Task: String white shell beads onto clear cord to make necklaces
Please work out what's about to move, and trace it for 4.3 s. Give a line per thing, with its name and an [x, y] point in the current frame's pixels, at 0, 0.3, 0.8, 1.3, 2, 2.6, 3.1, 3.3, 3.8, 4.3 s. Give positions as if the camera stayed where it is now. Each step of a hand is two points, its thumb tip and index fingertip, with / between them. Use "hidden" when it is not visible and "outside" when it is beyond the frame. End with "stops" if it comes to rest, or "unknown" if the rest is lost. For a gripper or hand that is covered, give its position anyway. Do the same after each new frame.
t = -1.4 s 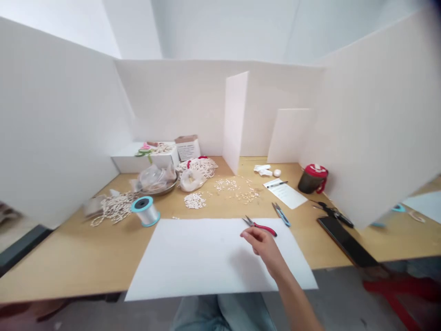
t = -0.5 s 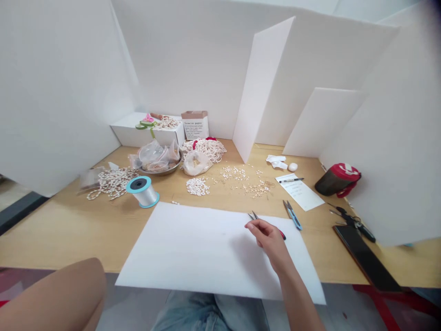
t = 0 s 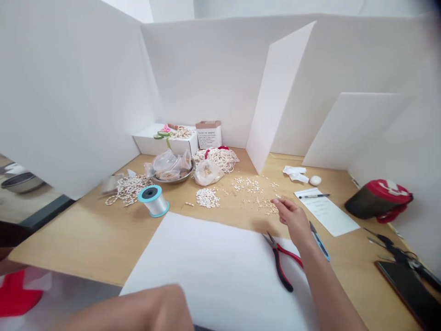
clear beading cord: [272, 200] [255, 211] [244, 216] [246, 212] [254, 208] stops
left hand: [216, 286]/[221, 268] [240, 236]/[246, 228] [244, 211]/[242, 215] [229, 191]/[227, 192] [230, 198]/[230, 201] [249, 201]/[245, 196] [251, 207]/[248, 203] stops
right hand: [275, 201]/[273, 203] [258, 210]/[256, 212] [247, 213]/[244, 219] [249, 211]/[247, 216] [258, 207]/[255, 210] [260, 209]/[257, 208] stops

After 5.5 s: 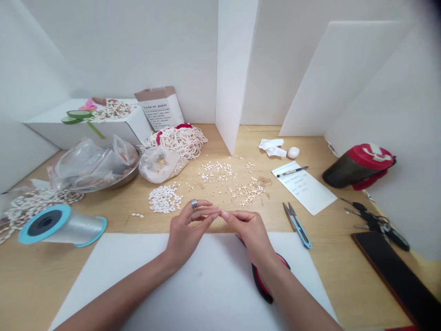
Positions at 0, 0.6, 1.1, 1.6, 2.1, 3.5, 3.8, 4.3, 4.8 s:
clear beading cord: [221, 213] [218, 216] [220, 216] [213, 225] [223, 220] [270, 188] [267, 190] [265, 196] [260, 200]
left hand: [217, 217]/[209, 206] [215, 224]/[220, 215] [214, 222]/[220, 216] [152, 220]/[147, 195] [217, 225]/[221, 221] [137, 223]/[136, 224] [142, 202]/[136, 211] [161, 203]/[162, 203] [171, 205]/[172, 206]
right hand: [224, 213]/[218, 212] [220, 218]/[219, 220] [221, 216]/[219, 219] [220, 223]/[217, 224] [233, 226]/[221, 216] [271, 190]/[274, 189] [268, 192]/[270, 190] [268, 198]/[268, 199] [261, 201]/[261, 199]

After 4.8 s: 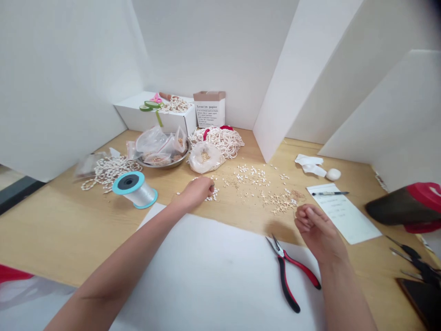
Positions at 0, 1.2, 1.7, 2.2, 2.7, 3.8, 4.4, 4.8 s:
clear beading cord: [305, 210] [265, 213] [265, 214] [263, 215] [264, 216] [261, 214] [258, 217] [258, 219]
white shell bead: hidden [259, 207] [259, 208] [259, 211] [261, 214] [261, 214] [257, 217] [256, 229]
left hand: [211, 194]/[211, 195] [257, 206]/[255, 206] [258, 209]/[257, 208] [259, 211]/[258, 209] [261, 212]/[259, 208] [260, 214]/[264, 218] [261, 212]/[257, 215] [260, 212]/[256, 214]
right hand: [306, 211]/[304, 209] [269, 217]/[266, 216] [269, 219]/[266, 218] [268, 218]/[264, 219] [267, 218]/[264, 219] [264, 217]/[258, 217] [261, 221]/[258, 219] [262, 220]/[260, 223]

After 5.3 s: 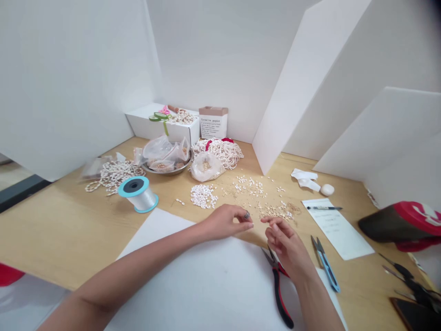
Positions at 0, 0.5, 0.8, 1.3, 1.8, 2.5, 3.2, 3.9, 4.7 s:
clear beading cord: [262, 221] [310, 217] [306, 218] [311, 218] [311, 218] [308, 218] [308, 219] [299, 218] [268, 225]
left hand: [252, 226]/[251, 228] [208, 206]/[206, 209] [196, 206]/[191, 207] [184, 214]/[182, 210] [191, 212]/[190, 210] [224, 192]/[223, 193] [231, 192]/[230, 194] [234, 190]/[234, 192] [263, 217]/[262, 221]
right hand: [273, 224]/[272, 227] [316, 219]/[315, 220] [315, 219]/[313, 220] [317, 221]/[316, 221] [315, 221]/[311, 221] [310, 222]/[307, 220] [311, 222]/[308, 222] [301, 222]/[297, 221] [272, 227]/[266, 225]

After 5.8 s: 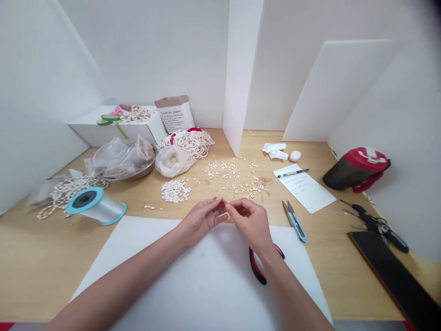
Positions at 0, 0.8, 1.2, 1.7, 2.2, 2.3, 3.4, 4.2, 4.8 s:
clear beading cord: [225, 203] [226, 203] [225, 204] [222, 205] [226, 198] [228, 201] [234, 197] [222, 206] [221, 209]
left hand: [222, 199]/[226, 203] [224, 200]/[225, 204] [225, 201]/[224, 202] [217, 193]/[216, 196] [222, 195]/[222, 196] [226, 198]/[225, 200] [189, 191]/[187, 194] [217, 204]/[216, 202] [217, 208]/[213, 203]
right hand: [228, 206]/[226, 207] [228, 205]/[226, 206] [226, 203]/[223, 206] [223, 207]/[223, 208] [230, 202]/[224, 196] [229, 203]/[224, 200] [237, 198]/[235, 199] [223, 208]/[222, 209] [222, 210]/[222, 212]

